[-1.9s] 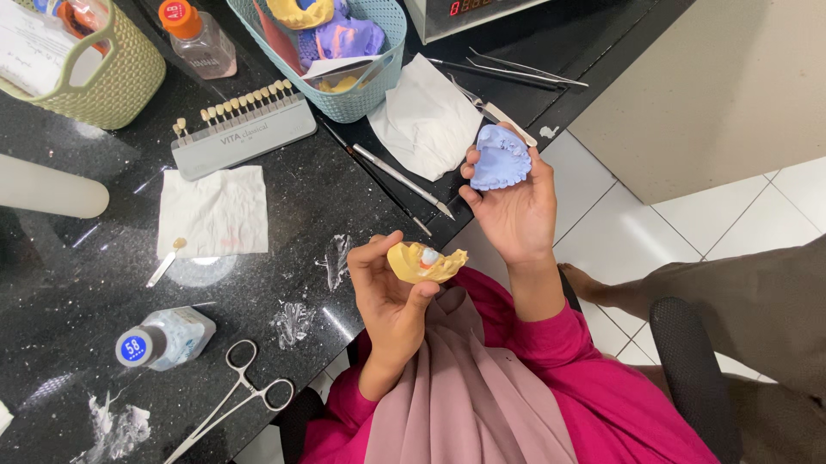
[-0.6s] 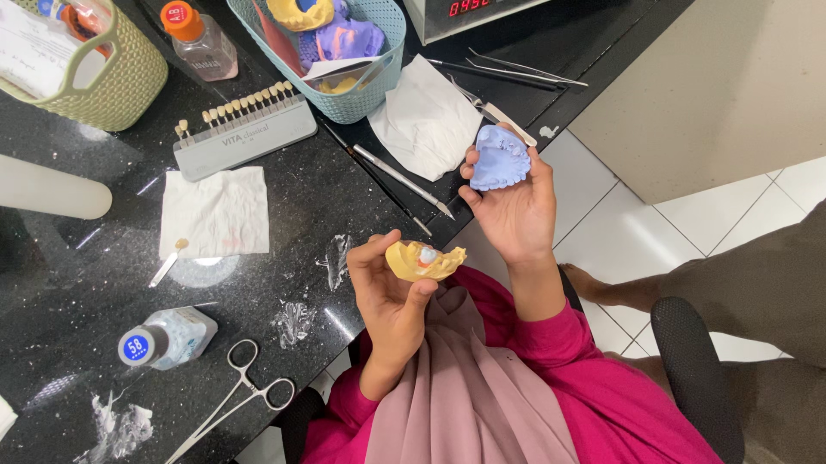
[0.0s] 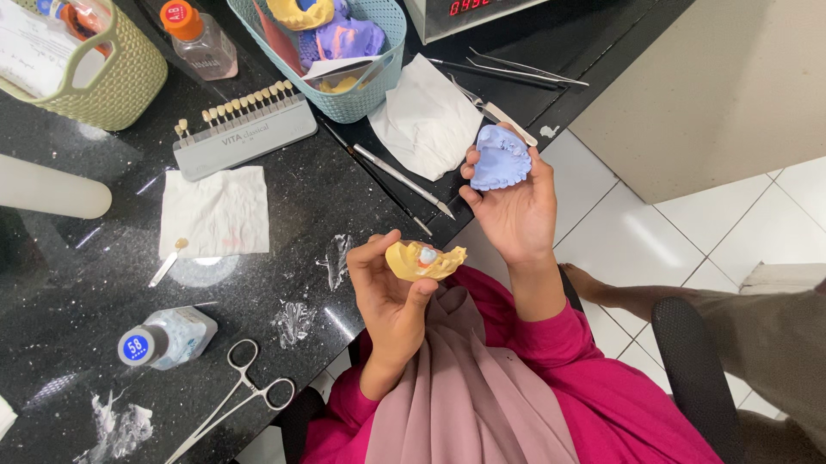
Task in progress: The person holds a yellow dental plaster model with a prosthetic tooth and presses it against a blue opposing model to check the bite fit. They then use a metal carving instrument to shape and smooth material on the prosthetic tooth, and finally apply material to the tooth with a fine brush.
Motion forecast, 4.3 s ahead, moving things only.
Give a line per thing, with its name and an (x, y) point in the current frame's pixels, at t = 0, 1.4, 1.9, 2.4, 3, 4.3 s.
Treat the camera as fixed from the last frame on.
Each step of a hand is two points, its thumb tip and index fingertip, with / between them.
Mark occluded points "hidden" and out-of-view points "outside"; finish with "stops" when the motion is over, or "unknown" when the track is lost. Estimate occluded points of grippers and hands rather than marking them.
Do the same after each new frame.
blue dental model: (501, 159) (501, 158) (501, 159) (503, 159) (504, 159) (422, 153)
left hand: (434, 282)/(394, 237) (431, 274)/(396, 233) (409, 265)/(379, 210) (410, 267)/(378, 213) (412, 269)/(381, 213) (435, 286)/(394, 243)
right hand: (536, 149)/(501, 126) (536, 149)/(500, 125) (537, 149)/(501, 126) (538, 149)/(502, 126) (539, 149)/(504, 127) (424, 150)/(411, 128)

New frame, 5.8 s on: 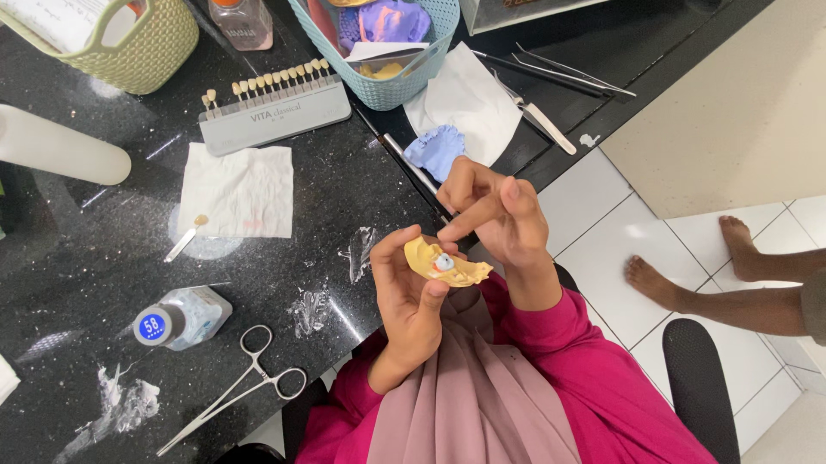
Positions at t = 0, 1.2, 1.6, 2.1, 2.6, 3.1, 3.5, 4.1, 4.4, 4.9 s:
yellow dental model with prosthetic tooth: (445, 264) (435, 260) (439, 261) (442, 258) (442, 257) (446, 258) (446, 260) (454, 265) (467, 267) (456, 263)
metal carving knife: (418, 173) (418, 173) (418, 173) (427, 177) (439, 189) (570, 141) (588, 241) (560, 254) (559, 251) (534, 247)
left hand: (442, 283)/(411, 229) (429, 275)/(405, 222) (440, 278)/(405, 234) (447, 276)/(408, 237) (446, 274)/(407, 237) (450, 275)/(409, 246) (454, 278)/(406, 257) (430, 299)/(427, 260) (435, 311)/(437, 274) (462, 320)/(436, 273)
right hand: (516, 185)/(463, 247) (455, 222)/(456, 196) (451, 213)/(456, 190) (458, 205)/(452, 185) (467, 216)/(452, 185) (545, 212)/(539, 165) (582, 236)/(538, 231) (490, 262)/(524, 250) (503, 253)/(528, 248) (523, 237)/(507, 216)

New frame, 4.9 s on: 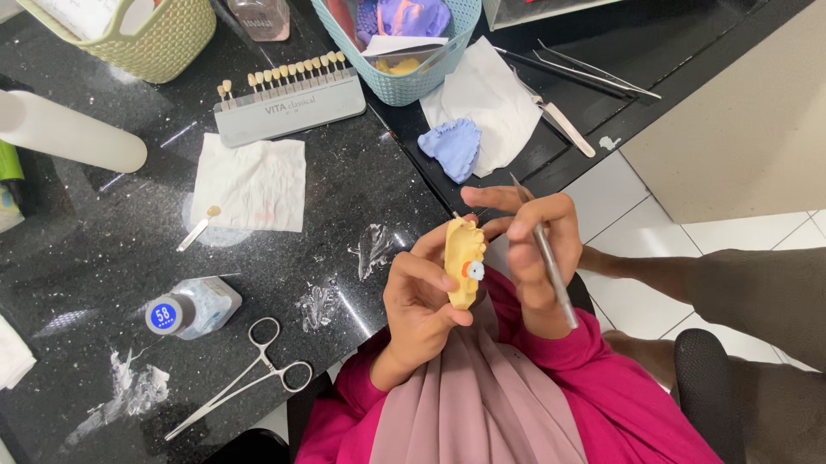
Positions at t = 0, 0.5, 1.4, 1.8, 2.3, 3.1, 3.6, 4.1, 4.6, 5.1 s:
metal carving knife: (546, 253) (585, 282) (579, 267) (574, 273) (572, 275) stops
left hand: (468, 319)/(444, 271) (474, 323)/(436, 222) (482, 307)/(429, 233) stops
right hand: (534, 240)/(519, 217) (625, 302)/(569, 259) (525, 276)/(557, 256) (520, 282)/(552, 260) stops

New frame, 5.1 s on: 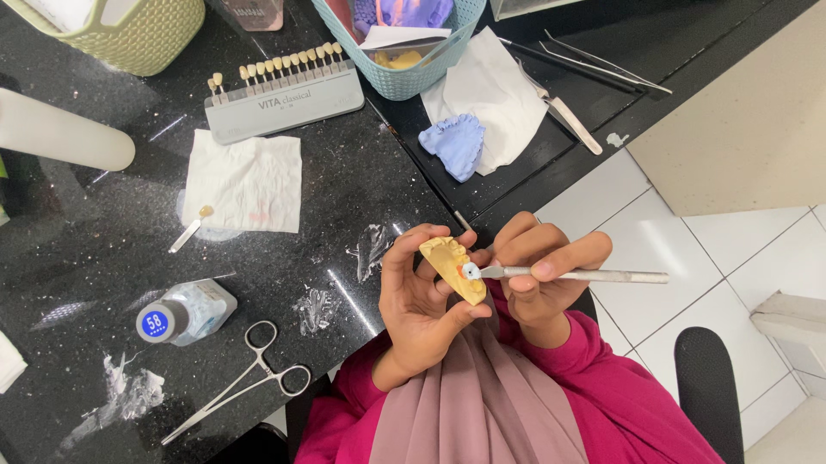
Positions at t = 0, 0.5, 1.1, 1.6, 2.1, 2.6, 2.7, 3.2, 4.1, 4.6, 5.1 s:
yellow dental model with prosthetic tooth: (453, 269) (454, 269) (452, 269) (432, 259) (411, 260) (384, 258) (387, 253) (394, 258) (397, 264) (420, 273) (423, 273)
metal carving knife: (570, 273) (569, 272) (564, 268) (543, 245) (511, 234) (527, 213) (532, 219) (524, 278) (529, 268) (555, 285) (556, 301)
left hand: (485, 309)/(429, 236) (483, 307)/(430, 235) (483, 307)/(428, 235) (471, 293)/(404, 229) (454, 289)/(374, 236) (431, 280)/(346, 240) (432, 278)/(347, 238) (440, 276)/(358, 251) (446, 287)/(353, 247) (449, 321)/(388, 232) (455, 311)/(390, 240)
right hand: (518, 283)/(549, 259) (517, 281)/(547, 257) (510, 275)/(541, 254) (486, 255)/(518, 234) (461, 248)/(491, 225) (479, 217)/(501, 196) (481, 223)/(502, 200) (467, 274)/(498, 253) (486, 271)/(513, 242) (520, 296)/(538, 260) (504, 301)/(535, 273)

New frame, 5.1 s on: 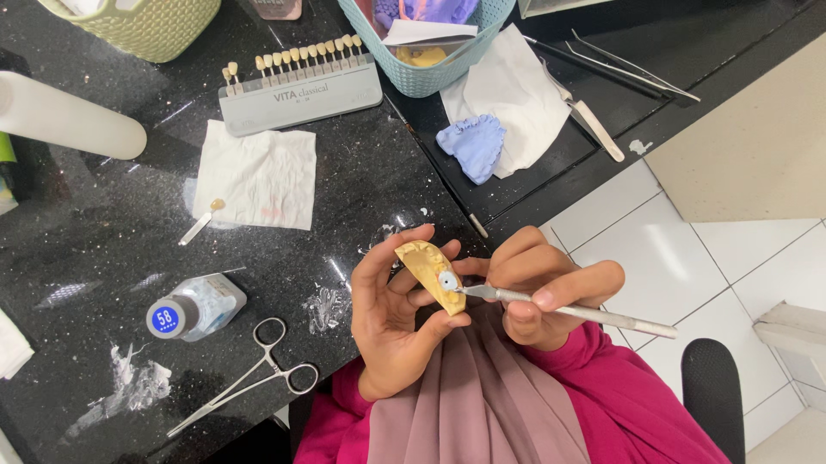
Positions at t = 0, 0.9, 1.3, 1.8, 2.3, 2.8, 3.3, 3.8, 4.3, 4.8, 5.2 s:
yellow dental model with prosthetic tooth: (432, 275) (437, 277) (429, 272) (429, 273) (429, 271) (418, 261) (418, 260) (421, 264) (417, 261) stops
metal carving knife: (568, 311) (566, 297) (572, 288) (568, 282) (560, 272) (553, 251) (553, 278) (546, 261) (557, 297) stops
left hand: (463, 314)/(400, 239) (466, 315)/(405, 240) (465, 305)/(397, 242) (465, 307)/(398, 242) (463, 318)/(397, 235) (458, 300)/(386, 233) (455, 293)/(384, 236) (457, 298)/(388, 233) (449, 292)/(386, 236) (445, 290)/(388, 231) (443, 287)/(388, 231)
right hand: (515, 308)/(547, 281) (516, 298)/(550, 271) (519, 287)/(550, 260) (509, 282)/(550, 259) (512, 276)/(540, 248) (516, 252)/(538, 232) (496, 269)/(533, 250) (503, 260)/(532, 240) (493, 280)/(539, 265) (491, 276)/(537, 266) (485, 277)/(531, 265)

